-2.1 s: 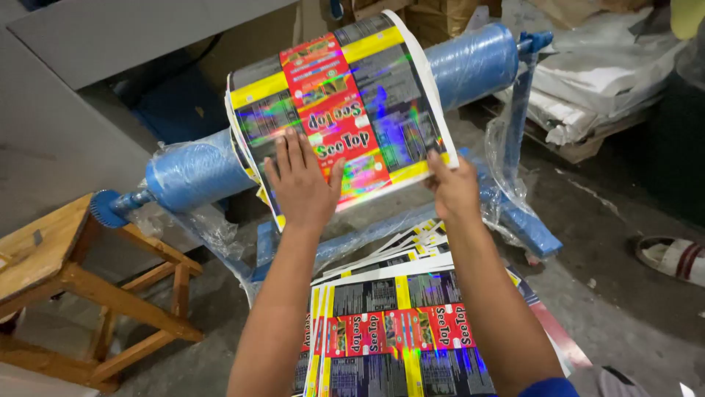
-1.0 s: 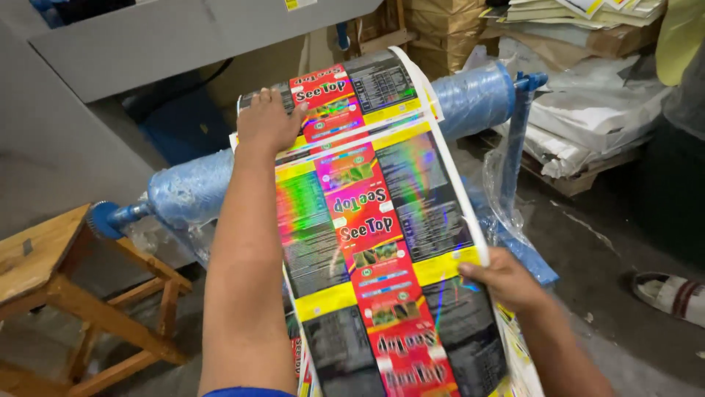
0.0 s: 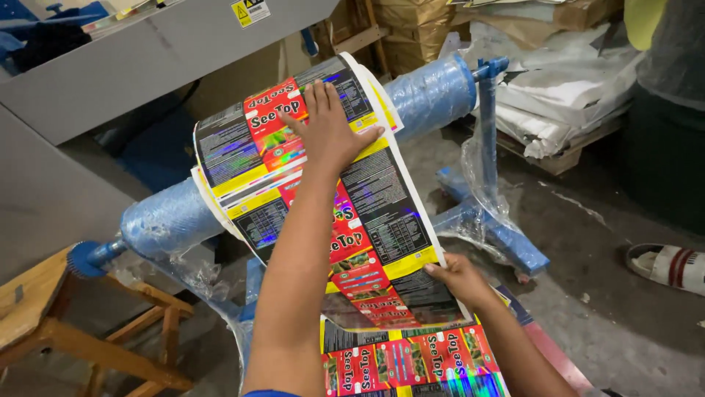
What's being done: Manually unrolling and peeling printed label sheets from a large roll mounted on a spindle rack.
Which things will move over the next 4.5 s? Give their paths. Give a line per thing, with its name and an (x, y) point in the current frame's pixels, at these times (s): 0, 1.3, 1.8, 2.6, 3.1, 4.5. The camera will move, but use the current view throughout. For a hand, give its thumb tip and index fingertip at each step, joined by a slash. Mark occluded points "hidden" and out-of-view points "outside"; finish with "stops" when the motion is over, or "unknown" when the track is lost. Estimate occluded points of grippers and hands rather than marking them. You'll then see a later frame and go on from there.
printed SeeTop label sheet: (347, 265) (380, 363) (380, 363) (380, 363) hidden hidden
printed SeeTop label sheet: hidden (258, 114) (264, 131) (320, 227) (323, 259) (355, 323)
left hand: (381, 131)/(324, 84) (261, 143)/(219, 125) (281, 190)/(241, 174) (270, 126)/(238, 108) (264, 123)/(248, 116) (375, 121)/(322, 78)
right hand: (426, 269)/(417, 266) (398, 170)/(391, 158) (403, 181)/(405, 178) (395, 237)/(393, 232) (482, 260)/(469, 260) (422, 330)/(422, 330)

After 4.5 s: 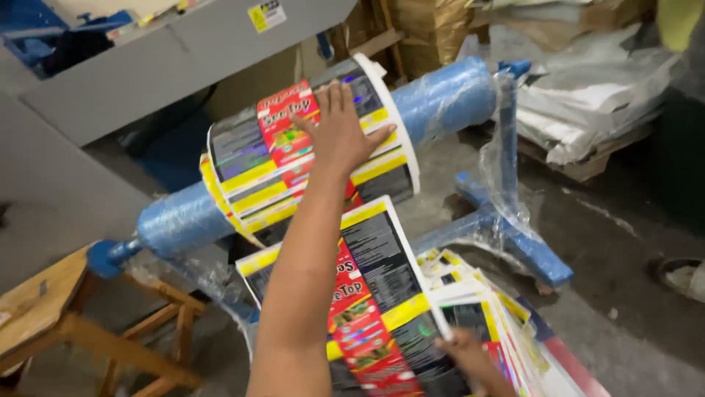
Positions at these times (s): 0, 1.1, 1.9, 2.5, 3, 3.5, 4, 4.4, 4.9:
printed SeeTop label sheet: (363, 331) (412, 373) (412, 373) (412, 373) (412, 373) (412, 373) hidden hidden hidden
printed SeeTop label sheet: hidden (289, 142) (328, 234) (356, 304) (362, 286) (364, 281) (403, 342) (383, 360) (383, 360)
left hand: (387, 127)/(334, 84) (317, 180)/(290, 167) (292, 121)/(267, 107) (302, 129)/(267, 105) (388, 127)/(346, 88) (397, 131)/(353, 89) (302, 116)/(270, 97) (282, 134)/(244, 118) (300, 176)/(255, 153)
right hand: (433, 340)/(432, 339) (409, 175)/(407, 173) (418, 245)/(407, 230) (490, 291)/(473, 278) (441, 284)/(432, 282) (431, 274)/(425, 272) (426, 301)/(424, 288) (398, 223)/(396, 213) (412, 171)/(408, 168)

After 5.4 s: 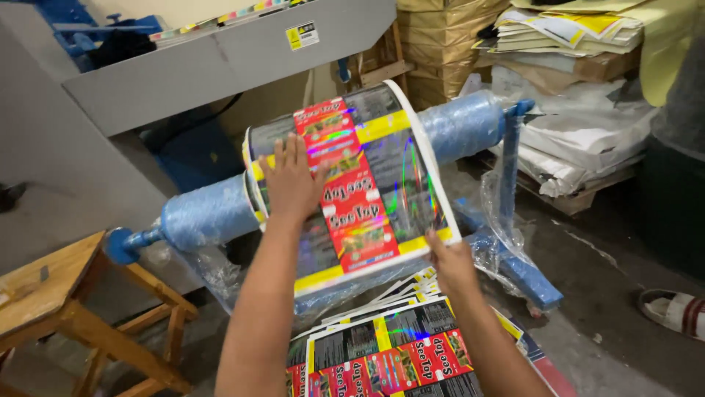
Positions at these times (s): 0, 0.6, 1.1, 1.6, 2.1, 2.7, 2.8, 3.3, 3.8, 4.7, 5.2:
large roll of printed labels on blue spindle: (339, 171) (331, 166) (335, 172) (336, 173) (336, 169) (336, 157) (340, 154) (333, 164) (337, 163) (338, 174) (335, 173)
printed SeeTop label sheet: (344, 165) (357, 225) (372, 259) (372, 254) (387, 282) (372, 270) (365, 291) (395, 363) (388, 366) stops
printed SeeTop label sheet: hidden hidden hidden hidden hidden hidden hidden hidden (324, 120) (349, 196) (367, 259)
left hand: (323, 163)/(296, 139) (322, 127)/(300, 111) (322, 129)/(294, 115) (318, 130)/(300, 133) (409, 123)/(374, 90) (418, 121)/(378, 89) (419, 122)/(380, 89) (308, 132)/(275, 117) (317, 153)/(284, 132) (307, 151)/(280, 131) (306, 134)/(279, 118)
right hand: (433, 234)/(430, 237) (422, 260)/(417, 255) (495, 301)/(478, 282) (520, 295)/(496, 276) (484, 329)/(472, 324) (454, 319)/(448, 314) (437, 335)/(440, 337) (431, 318)/(422, 306) (425, 172)/(419, 158) (454, 282)/(450, 284) (435, 259)/(425, 242)

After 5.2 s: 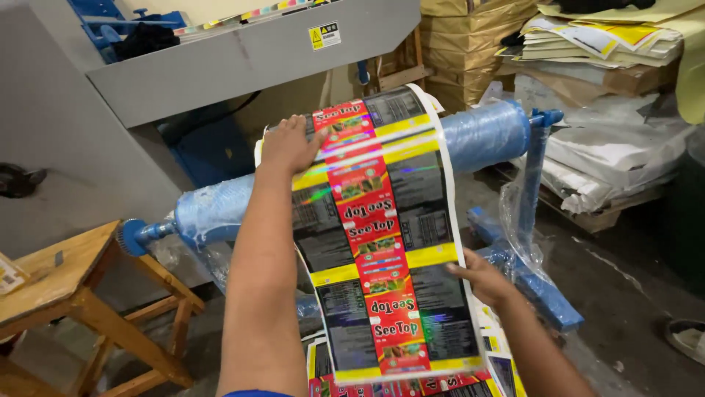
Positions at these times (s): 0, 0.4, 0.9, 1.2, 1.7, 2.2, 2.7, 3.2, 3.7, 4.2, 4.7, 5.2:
large roll of printed labels on blue spindle: (352, 174) (355, 168) (357, 168) (357, 159) (366, 158) (354, 164) (363, 164) (370, 174) (349, 170) (354, 161) (358, 165) (364, 153)
printed SeeTop label sheet: (381, 265) (403, 312) (397, 293) (390, 275) (389, 329) (401, 375) stops
printed SeeTop label sheet: hidden hidden hidden hidden hidden hidden (351, 129) (367, 169) (388, 274) (401, 307) (418, 316) (413, 272)
left hand: (326, 133)/(300, 116) (329, 140)/(303, 118) (424, 147)/(393, 109) (443, 149)/(403, 102) (443, 148)/(407, 104) (325, 139)/(290, 119) (339, 163)/(305, 139) (355, 184)/(322, 157) (339, 128)/(314, 109) (347, 134)/(313, 108) (423, 149)/(384, 107) (447, 162)/(405, 107)
right hand: (451, 269)/(441, 250) (511, 301)/(497, 291) (468, 301)/(459, 297) (456, 287)/(448, 285) (461, 346)/(463, 339) (405, 293)/(395, 283) (450, 178)/(442, 174) (454, 239)/(459, 235) (491, 349)/(474, 323) (469, 291)/(458, 285) (470, 298)/(461, 297) (449, 272)/(442, 273)

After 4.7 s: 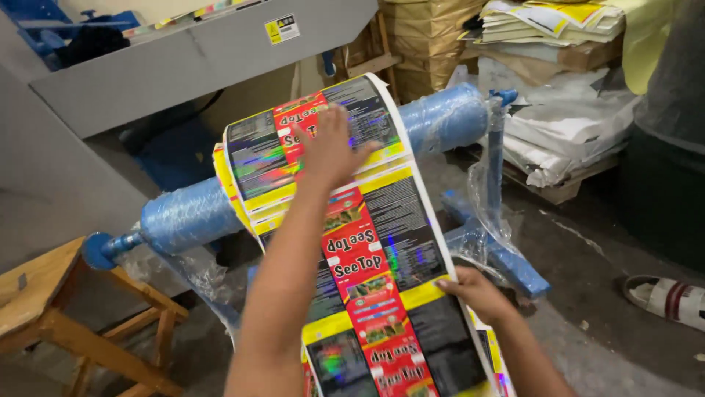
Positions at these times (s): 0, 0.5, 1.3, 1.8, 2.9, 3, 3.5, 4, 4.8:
large roll of printed labels on blue spindle: (316, 165) (321, 154) (321, 158) (317, 158) (317, 158) (319, 161) (316, 158) (317, 158) (323, 152)
printed SeeTop label sheet: (377, 311) (375, 268) (412, 337) (370, 318) stops
printed SeeTop label sheet: hidden hidden hidden (308, 127) (342, 223) (347, 226) (366, 280) (380, 309) (356, 282)
left hand: (377, 145)/(337, 106) (403, 156)/(357, 105) (312, 140)/(277, 115) (314, 149)/(274, 125) (294, 124)/(266, 106) (295, 125)/(268, 108) (297, 128)/(267, 110) (305, 129)/(274, 110) (405, 143)/(366, 100)
right hand: (438, 286)/(430, 285) (419, 262)/(413, 264) (396, 291)/(390, 282) (416, 179)/(410, 166) (431, 328)/(416, 308) (427, 283)/(414, 266) (436, 264)/(427, 261) (473, 281)/(467, 279) (419, 274)/(413, 276)

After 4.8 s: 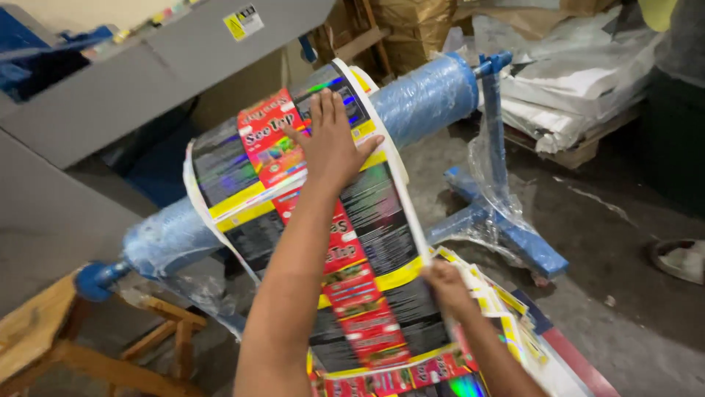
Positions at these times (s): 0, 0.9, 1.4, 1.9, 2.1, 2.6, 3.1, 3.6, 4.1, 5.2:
large roll of printed labels on blue spindle: (292, 160) (297, 165) (294, 166) (299, 179) (297, 171) (296, 172) (301, 167) (290, 165) (292, 150) (296, 164)
printed SeeTop label sheet: (352, 289) (386, 372) (386, 372) (386, 372) (386, 372) hidden hidden hidden hidden hidden
printed SeeTop label sheet: hidden hidden (278, 136) (301, 184) (324, 212) (353, 266) (352, 296) (365, 302) (368, 289) (388, 345)
left hand: (382, 139)/(334, 95) (267, 150)/(225, 134) (286, 174)/(237, 155) (274, 170)/(234, 145) (258, 140)/(230, 124) (258, 138)/(230, 125) (261, 134)/(233, 120) (317, 122)/(285, 98) (383, 115)/(335, 71) (256, 143)/(219, 126)
right hand: (420, 274)/(414, 276) (379, 256)/(376, 248) (411, 145)/(405, 151) (430, 239)/(426, 239) (449, 291)/(445, 293) (420, 254)/(412, 245) (459, 259)/(443, 240) (450, 294)/(439, 284) (447, 285)/(435, 285) (376, 277)/(369, 262)

